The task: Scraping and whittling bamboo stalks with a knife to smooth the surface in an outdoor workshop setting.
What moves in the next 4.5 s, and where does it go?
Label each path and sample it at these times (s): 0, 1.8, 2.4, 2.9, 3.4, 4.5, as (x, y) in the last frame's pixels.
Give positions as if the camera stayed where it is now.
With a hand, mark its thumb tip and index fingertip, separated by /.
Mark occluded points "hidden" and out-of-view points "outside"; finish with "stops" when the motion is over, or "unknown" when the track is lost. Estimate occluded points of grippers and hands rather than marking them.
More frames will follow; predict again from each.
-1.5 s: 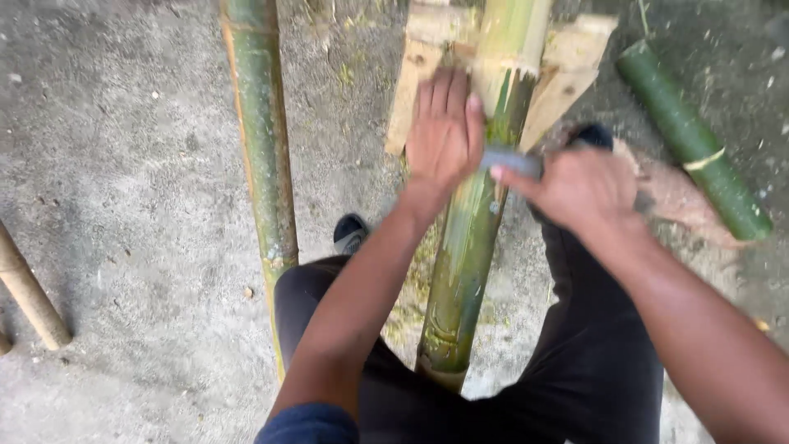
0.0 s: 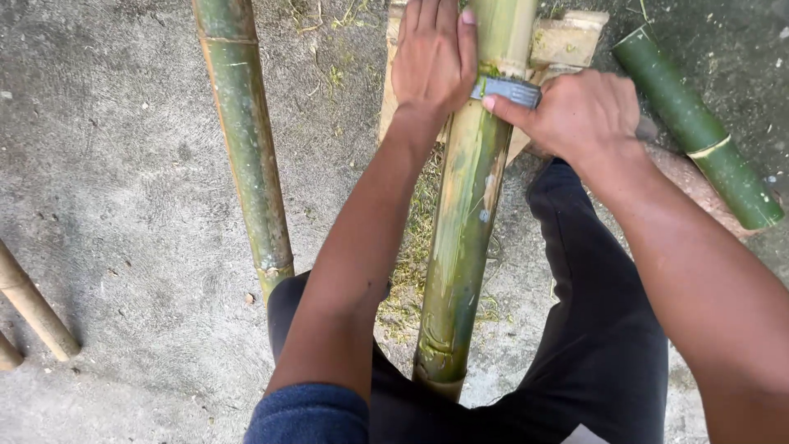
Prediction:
steel knife with dark handle: (509, 91) (511, 76) (506, 208) (515, 140) (512, 78) (519, 84)
left hand: (465, 17)/outside (468, 9)/(457, 25) (458, 149)/(440, 113) (472, 73)/(453, 33) (470, 14)/(456, 19) (473, 26)/(462, 11)
right hand: (488, 113)/(549, 116) (494, 97)/(555, 104) (486, 225)/(549, 231) (494, 159)/(556, 166) (496, 101)/(559, 101) (500, 116)/(568, 125)

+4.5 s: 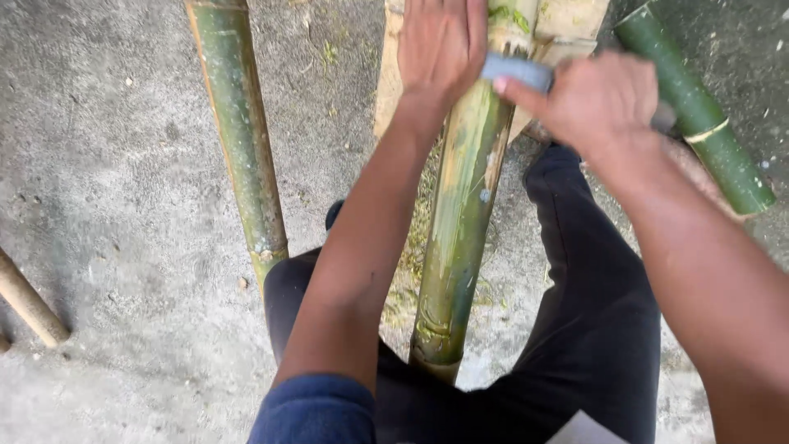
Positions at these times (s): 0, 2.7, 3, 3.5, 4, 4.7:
steel knife with dark handle: (520, 73) (526, 11) (600, 125) (576, 157) (586, 147) (635, 156)
thick, partly scraped green bamboo stalk: (481, 121) (481, 121) (481, 121) (519, 116) (508, 128) (513, 140)
right hand: (501, 105)/(568, 115) (512, 40)/(573, 62) (571, 132)/(570, 165) (556, 151)/(550, 167) (568, 140)/(563, 156) (585, 161)/(583, 172)

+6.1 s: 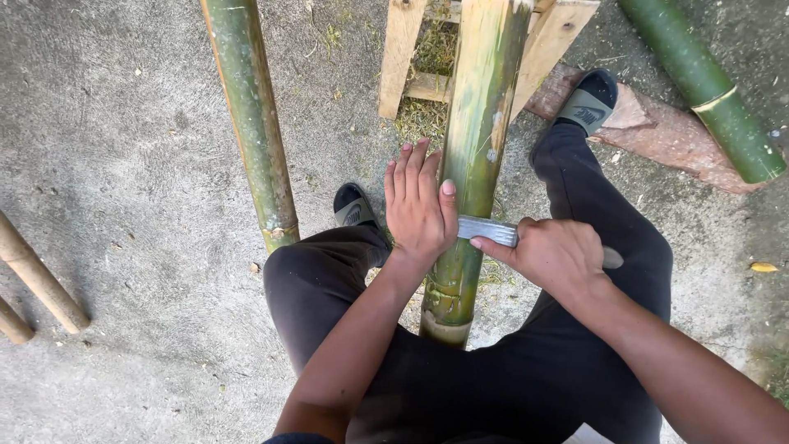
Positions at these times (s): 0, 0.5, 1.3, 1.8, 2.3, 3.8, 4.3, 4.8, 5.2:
steel knife with dark handle: (489, 231) (493, 201) (487, 229) (498, 147) (491, 195) (498, 198) (496, 237) (504, 207) (506, 187)
left hand: (447, 183)/(434, 150) (447, 147)/(436, 119) (442, 177)/(428, 148) (451, 85)/(441, 60) (448, 136)/(436, 110) (460, 141)/(447, 113) (461, 183)/(448, 151) (470, 151)/(454, 119) (470, 136)/(452, 106)
right hand: (477, 247)/(532, 249) (478, 217)/(534, 222) (474, 246)/(531, 249) (481, 171)/(546, 182) (478, 207)/(534, 211) (484, 218)/(535, 222) (482, 248)/(531, 252) (487, 223)/(537, 228) (489, 207)/(539, 211)

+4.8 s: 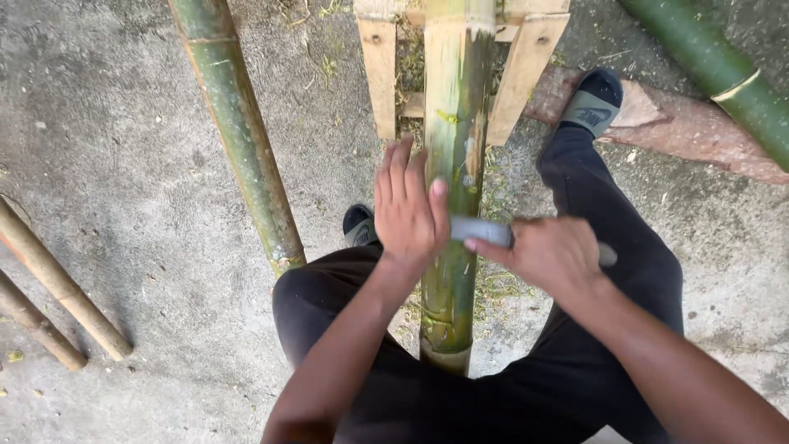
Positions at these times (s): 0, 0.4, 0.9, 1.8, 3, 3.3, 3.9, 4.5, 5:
steel knife with dark handle: (483, 231) (484, 210) (489, 240) (484, 217) (482, 198) (485, 225) (487, 179) (485, 201) (484, 193)
left hand: (438, 179)/(422, 147) (437, 164)/(420, 134) (449, 197)/(427, 165) (439, 167)/(422, 132) (439, 158)/(421, 126) (440, 186)/(425, 156) (444, 133)/(427, 100) (441, 143)/(426, 114) (443, 137)/(425, 104)
right hand: (471, 245)/(527, 246) (471, 229)/(528, 229) (475, 260)/(530, 255) (468, 232)/(527, 233) (466, 225)/(525, 230) (469, 248)/(525, 250) (469, 204)/(527, 205) (468, 211)/(524, 216) (470, 206)/(525, 206)

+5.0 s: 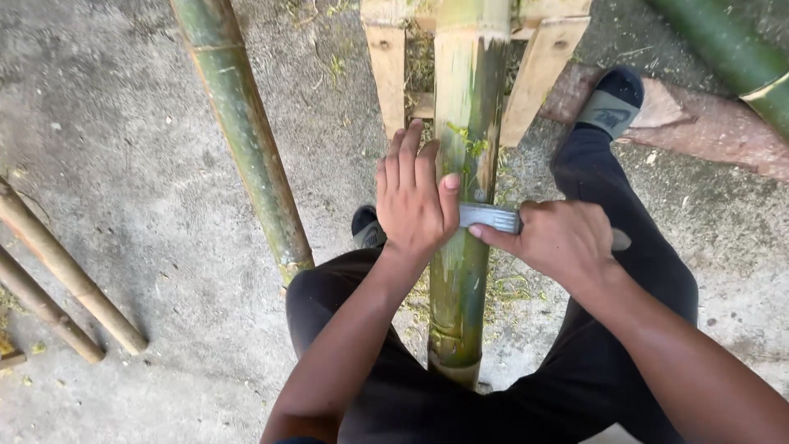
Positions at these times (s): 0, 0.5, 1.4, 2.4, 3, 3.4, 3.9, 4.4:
steel knife with dark handle: (491, 218) (495, 220) (494, 216) (499, 152) (499, 70) (594, 112) (584, 267) (608, 204)
left hand: (449, 165)/(431, 130) (455, 163)/(436, 129) (451, 157)/(433, 125) (455, 98)/(434, 70) outside (487, 174)/(442, 117) (448, 268)/(433, 235) (452, 89)/(439, 134)
right hand: (477, 230)/(534, 230) (479, 231)/(538, 237) (478, 227)/(540, 232) (482, 178)/(550, 187) (474, 97)/(548, 107) (546, 137)/(560, 174) (562, 251)/(573, 274) (587, 197)/(588, 215)

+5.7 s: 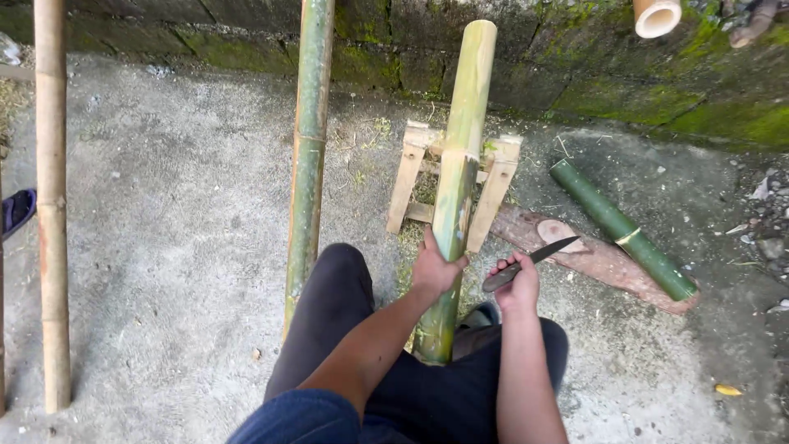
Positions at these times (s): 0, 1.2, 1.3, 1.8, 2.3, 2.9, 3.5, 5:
steel knife with dark handle: (530, 260) (519, 237) (520, 228) (534, 220) (518, 235) (498, 252) (498, 252) (501, 215)
thick, partly scraped green bamboo stalk: (454, 197) (471, 189) stops
left hand: (468, 259)/(422, 222) (438, 243)/(425, 239) (465, 242)/(443, 216) (522, 222)/(516, 218) (430, 213)/(421, 223) (480, 224)/(465, 200) (477, 218)/(466, 197) (487, 180)/(476, 176)
right hand: (515, 254)/(513, 261) (512, 233)/(506, 249) (517, 228)/(507, 248) (555, 226)/(524, 259) (532, 228)/(513, 259) (481, 262)/(520, 269) (480, 263)/(516, 269) (482, 224)/(515, 233)

